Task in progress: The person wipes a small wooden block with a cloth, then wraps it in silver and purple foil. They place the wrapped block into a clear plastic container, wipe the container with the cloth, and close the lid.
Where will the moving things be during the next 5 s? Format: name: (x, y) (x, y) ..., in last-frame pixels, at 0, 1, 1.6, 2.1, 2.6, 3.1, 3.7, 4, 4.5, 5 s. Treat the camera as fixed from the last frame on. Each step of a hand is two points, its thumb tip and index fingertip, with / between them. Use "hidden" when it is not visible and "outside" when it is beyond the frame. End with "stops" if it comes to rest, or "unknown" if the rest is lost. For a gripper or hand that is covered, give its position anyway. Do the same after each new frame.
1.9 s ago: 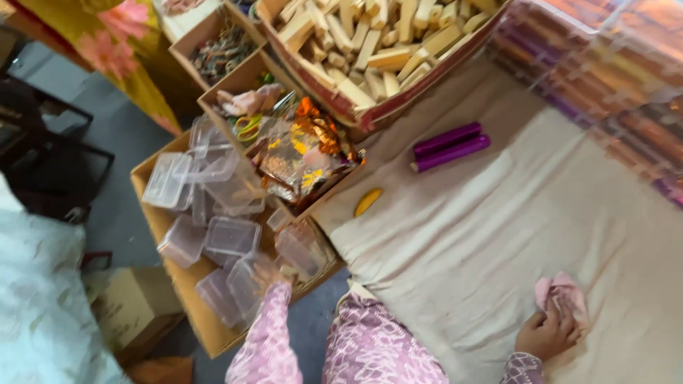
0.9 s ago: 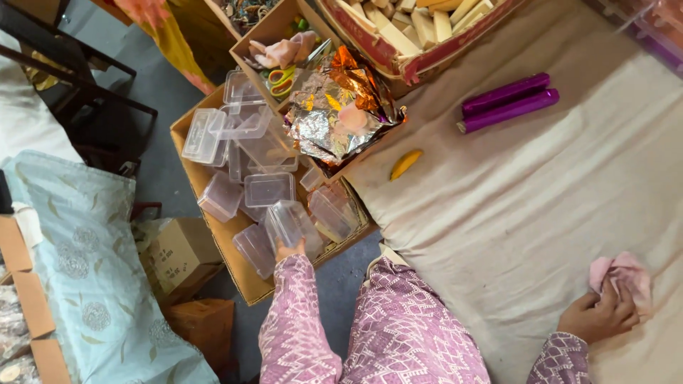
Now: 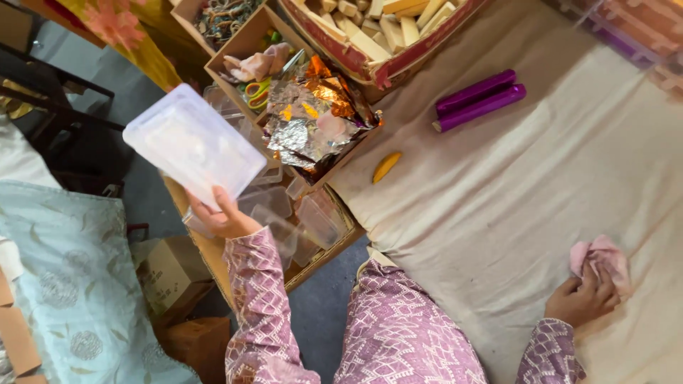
clear plastic container with hinged lid: (194, 149) (591, 232) (591, 232) (590, 246) (558, 228) (532, 215) (586, 253) (573, 250) (593, 248) (607, 254)
pink cloth: (601, 262) (606, 297) (603, 293) (604, 300) (603, 298) (599, 294) (609, 302) (615, 300) (640, 303) (563, 248)
left hand: (217, 189)/(189, 184) (502, 249)/(511, 212) (543, 236)/(536, 193) (565, 220)/(546, 222) (531, 263)/(557, 251) (480, 232)/(489, 234) (508, 264)/(548, 221) (511, 259)/(529, 217) (518, 263)/(536, 227) (515, 253)/(538, 234)
right hand: (581, 285)/(582, 269) (579, 303)/(596, 292) (571, 299)/(590, 288) (570, 300)/(588, 291) (570, 301)/(588, 291) (573, 300)/(587, 290) (573, 302)/(588, 291) (574, 301)/(592, 292) (631, 318)/(652, 315) (531, 250)/(533, 251)

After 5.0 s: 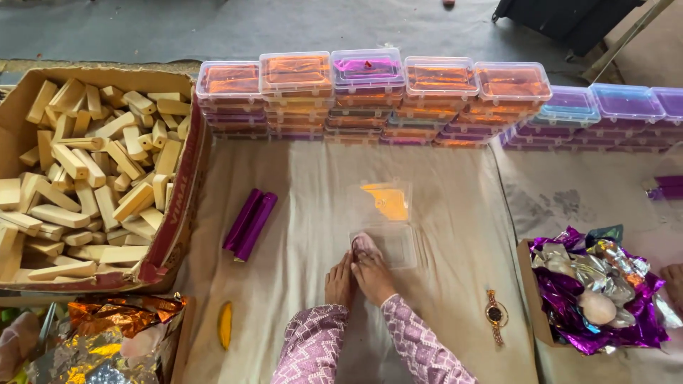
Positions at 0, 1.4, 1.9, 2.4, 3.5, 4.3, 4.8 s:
pink cloth: (365, 245) (364, 251) (366, 248) (361, 251) (369, 246) (369, 247) (384, 249)
right hand: (353, 265)/(357, 263) (348, 271)/(363, 263) (354, 271)/(363, 262) (357, 271)/(361, 262) (348, 266)/(360, 258) (350, 273)/(361, 260) (371, 270)/(378, 253)

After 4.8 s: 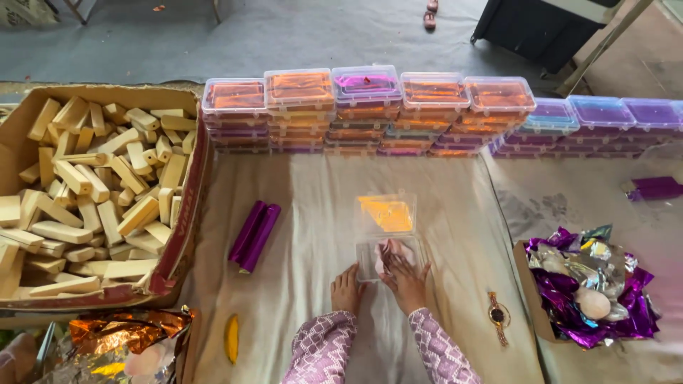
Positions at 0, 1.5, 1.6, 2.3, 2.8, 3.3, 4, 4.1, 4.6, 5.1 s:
pink cloth: (393, 255) (379, 251) (374, 251) (375, 253) (378, 254) (384, 252) (377, 251) (373, 250) (374, 249) (392, 260)
right hand: (380, 276)/(386, 259) (364, 272)/(371, 257) (352, 279)/(365, 255) (359, 278)/(366, 268) (356, 282)/(367, 267) (371, 267)/(373, 256) (356, 270)/(363, 256) (353, 273)/(363, 256) (353, 277)/(365, 256) (384, 269)/(386, 263)

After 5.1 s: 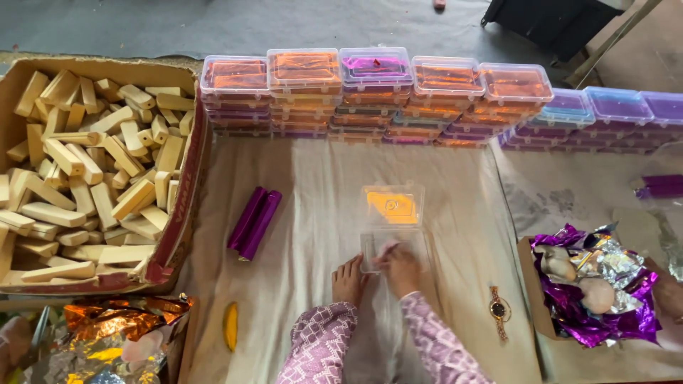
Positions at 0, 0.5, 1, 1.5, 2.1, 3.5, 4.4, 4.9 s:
pink cloth: (391, 253) (397, 245) (387, 249) (374, 243) (375, 247) (397, 238) (398, 238) (380, 249)
right hand: (382, 261)/(385, 255) (384, 257)/(393, 244) (374, 270)/(380, 256) (360, 269)/(366, 246) (354, 273)/(364, 257) (381, 255)/(387, 239) (375, 250)/(389, 239) (371, 268)/(376, 258)

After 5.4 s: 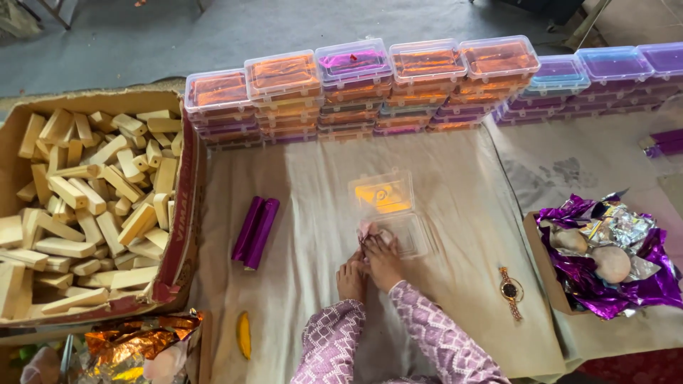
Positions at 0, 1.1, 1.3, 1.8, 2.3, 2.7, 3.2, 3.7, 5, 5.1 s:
pink cloth: (375, 235) (396, 243) (375, 247) (397, 233) (379, 254) (370, 255) (398, 232) (388, 248) (367, 241) (369, 248)
right hand: (361, 262)/(365, 243) (400, 243)/(403, 240) (373, 254)/(376, 248) (397, 244)/(396, 231) (385, 259)/(380, 257) (378, 263)/(369, 250) (400, 243)/(394, 235) (389, 250)/(386, 250) (368, 253)/(363, 249) (377, 258)/(369, 255)

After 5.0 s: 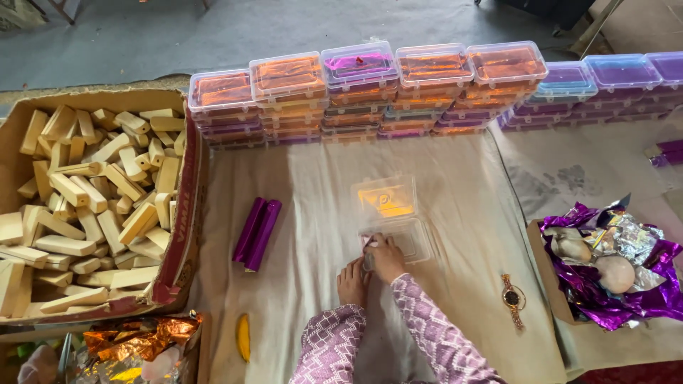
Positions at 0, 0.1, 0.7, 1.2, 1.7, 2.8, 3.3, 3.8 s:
pink cloth: (370, 243) (372, 250) (386, 248) (446, 202) (463, 222) stops
left hand: (371, 273)/(361, 255) (371, 272)/(362, 253) (376, 274)/(365, 253) (373, 272)/(362, 252) (376, 273)/(365, 253) (379, 257)/(370, 232) unknown
right hand: (371, 255)/(366, 251) (380, 260)/(372, 257) (390, 250)/(384, 244) (447, 212)/(450, 203) (446, 237)/(456, 218) (407, 271)/(415, 252) (403, 269)/(412, 249) (401, 270)/(409, 250)

